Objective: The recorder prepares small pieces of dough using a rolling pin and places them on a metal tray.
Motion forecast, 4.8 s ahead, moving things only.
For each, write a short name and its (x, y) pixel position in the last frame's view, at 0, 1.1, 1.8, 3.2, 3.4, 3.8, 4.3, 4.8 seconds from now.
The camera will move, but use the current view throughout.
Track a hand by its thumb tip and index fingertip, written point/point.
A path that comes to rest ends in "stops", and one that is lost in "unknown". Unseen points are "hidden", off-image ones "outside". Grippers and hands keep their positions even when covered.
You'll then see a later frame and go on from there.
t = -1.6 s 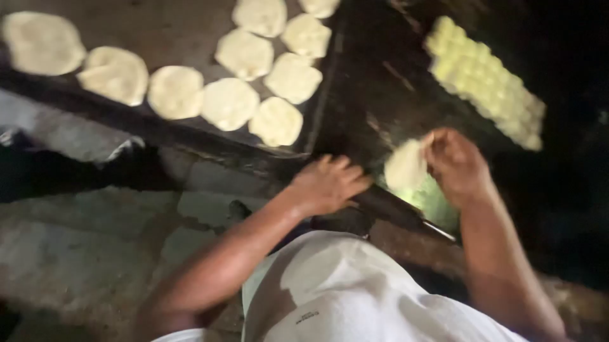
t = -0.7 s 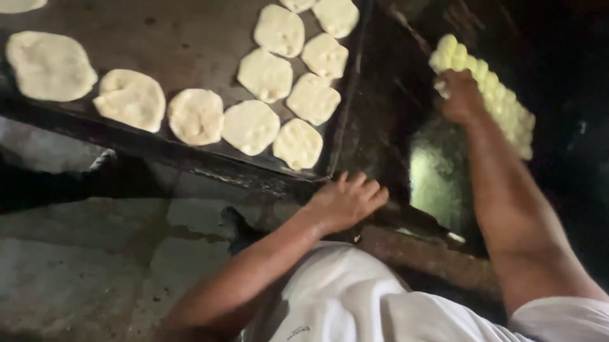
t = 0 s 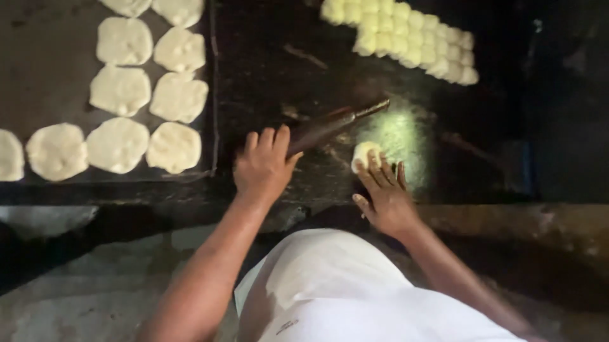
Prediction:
wooden rolling pin: (319, 129) (333, 177) (314, 170) (354, 137) (360, 142) (330, 190) (313, 175) (297, 164)
small dough piece: (366, 157) (375, 145) hidden hidden hidden hidden hidden hidden
left hand: (298, 155)/(285, 126) (300, 191)/(309, 160) (287, 182)/(296, 159) (346, 149)/(342, 116) (348, 146)/(339, 113) (304, 197)/(314, 169) (283, 184)/(293, 161) (269, 188)/(279, 151)
right hand: (356, 194)/(358, 162) (381, 142)/(383, 134) outside (429, 124)/(428, 123) (435, 129)/(434, 126) (382, 146)/(385, 137) outside unknown

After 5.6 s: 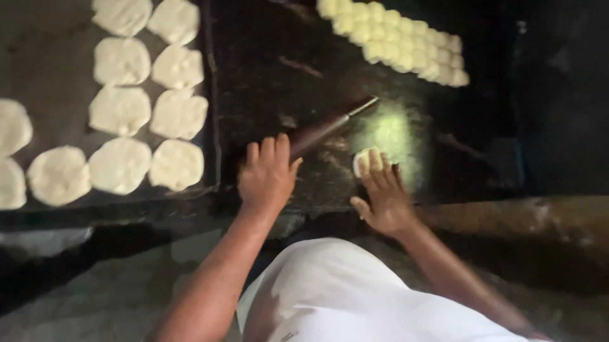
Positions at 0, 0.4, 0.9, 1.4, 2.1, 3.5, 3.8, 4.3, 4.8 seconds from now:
wooden rolling pin: (312, 136) (358, 155) (344, 186) (329, 182) (329, 192) (365, 142) (359, 185) (321, 182) (306, 193)
small dough piece: (367, 162) (366, 171) (364, 157) (188, 112) (65, 130) stops
small dough piece: hidden hidden hidden hidden hidden (371, 170) (373, 160) (202, 133) (40, 75)
left hand: (297, 163)/(281, 134) (343, 158)/(335, 133) (319, 192)/(332, 167) (307, 183)/(314, 163) (297, 195)/(306, 176) (354, 135)/(338, 121) (338, 190)/(346, 161) (300, 189)/(304, 164) (287, 197)/(287, 184)
right hand: (356, 192)/(364, 156) (422, 145)/(422, 145) (376, 154)/(379, 140) (228, 97)/(221, 82) (332, 78)/(324, 66) (424, 118)/(422, 119) (390, 157)/(391, 141) (249, 106)/(244, 94) (110, 75)/(86, 54)

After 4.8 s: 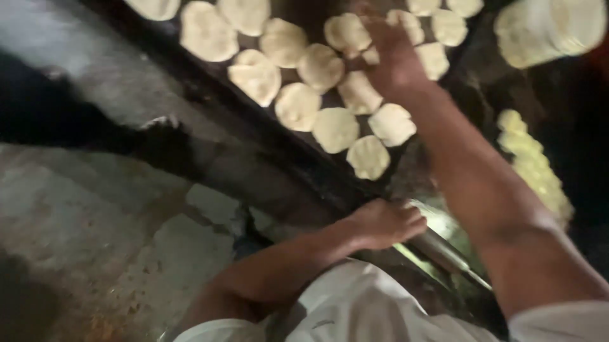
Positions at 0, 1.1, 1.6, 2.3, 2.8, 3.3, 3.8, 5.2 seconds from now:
wooden rolling pin: (433, 245) (453, 202) (469, 239) (447, 272) (442, 257) (428, 250) (457, 227) (452, 277)
small dough piece: (346, 33) (352, 57) stops
small dough piece: hidden (484, 245) (471, 260) (462, 251) (393, 56) (370, 25) stops
small dough piece: hidden hidden hidden hidden hidden hidden (577, 225) (480, 268)
left hand: (410, 236)/(420, 227) (431, 215)/(439, 187) (445, 235)/(460, 206) (420, 261)/(446, 246) (415, 242)/(430, 228) (406, 244)/(417, 235) (428, 238)/(442, 213) (419, 269)/(445, 253)
right hand: (368, 58)/(363, 33) (485, 261)/(511, 232) (491, 285)/(489, 276) (470, 259)/(478, 246) (412, 59)/(411, 53) (489, 84)/(488, 68) (565, 230)/(583, 214) (486, 268)/(488, 261)

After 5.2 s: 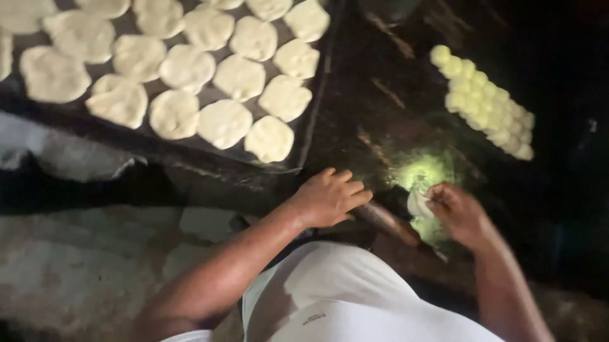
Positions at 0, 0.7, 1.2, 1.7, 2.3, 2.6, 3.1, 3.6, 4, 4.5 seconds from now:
wooden rolling pin: (381, 217) (368, 209) (380, 188) (382, 156) (415, 186) (392, 225) (363, 222) (342, 221) (352, 208) (365, 162)
small dough piece: (420, 201) outside hidden hidden hidden hidden hidden hidden hidden hidden
small dough piece: hidden hidden (487, 60) (423, 198) (415, 214) (417, 206) (341, 104) hidden hidden hidden
left hand: (349, 218)/(368, 195) (343, 200)/(347, 191) (344, 188)/(360, 166) (356, 180)/(355, 149) (412, 185)/(407, 162) (368, 218)/(390, 197) (329, 211)/(338, 199) (321, 209)/(327, 198) (320, 200)/(330, 185) (344, 183)/(339, 154)
right hand: (424, 200)/(426, 193) outside (482, 71)/(500, 43) (407, 221)/(432, 187) (486, 199)/(483, 194) (426, 204)/(432, 187) (370, 85)/(366, 77) outside (442, 56)/(443, 29) (446, 188)/(450, 168)

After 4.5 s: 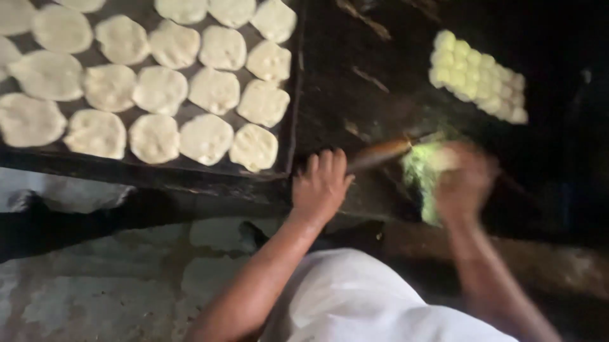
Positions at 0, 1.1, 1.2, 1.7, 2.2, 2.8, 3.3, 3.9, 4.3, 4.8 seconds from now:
wooden rolling pin: (369, 157) (390, 206) (382, 223) (377, 221) (362, 223) (363, 217) (377, 166) (424, 198) (416, 221) (407, 219)
small dough piece: (441, 158) (411, 188) (408, 198) (244, 35) hidden hidden hidden hidden hidden hidden
small dough piece: hidden hidden hidden hidden hidden hidden (444, 196) (448, 219) (448, 219) (362, 146)
left hand: (351, 181)/(342, 152) (361, 214)/(374, 186) (352, 223)/(370, 196) (348, 224)/(356, 199) (337, 218)/(344, 200) (331, 219)/(340, 197) (358, 193)/(347, 165) (406, 206)/(401, 179) (394, 226)/(408, 196) (370, 215)/(377, 200)
right hand: (453, 169)/(454, 148) (435, 201)/(433, 196) (415, 195)/(419, 180) (270, 33)/(271, 21) unknown

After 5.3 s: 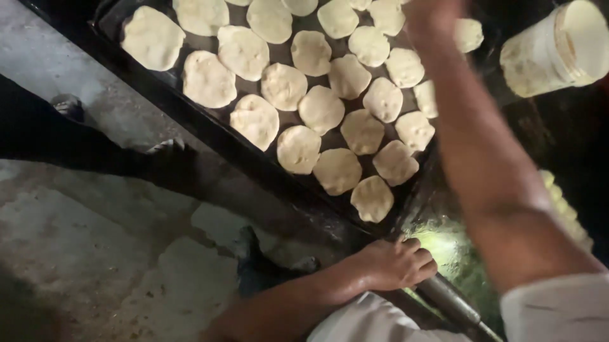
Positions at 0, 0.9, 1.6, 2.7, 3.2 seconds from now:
wooden rolling pin: (442, 294) (478, 259) (502, 285) (448, 311) (449, 307)
small dough piece: hidden (492, 297) (486, 305) outside (386, 6)
left hand: (415, 281)/(426, 265) (435, 262)/(440, 234) (495, 278)/(486, 246) (417, 289)/(430, 278) (405, 288)/(423, 272)

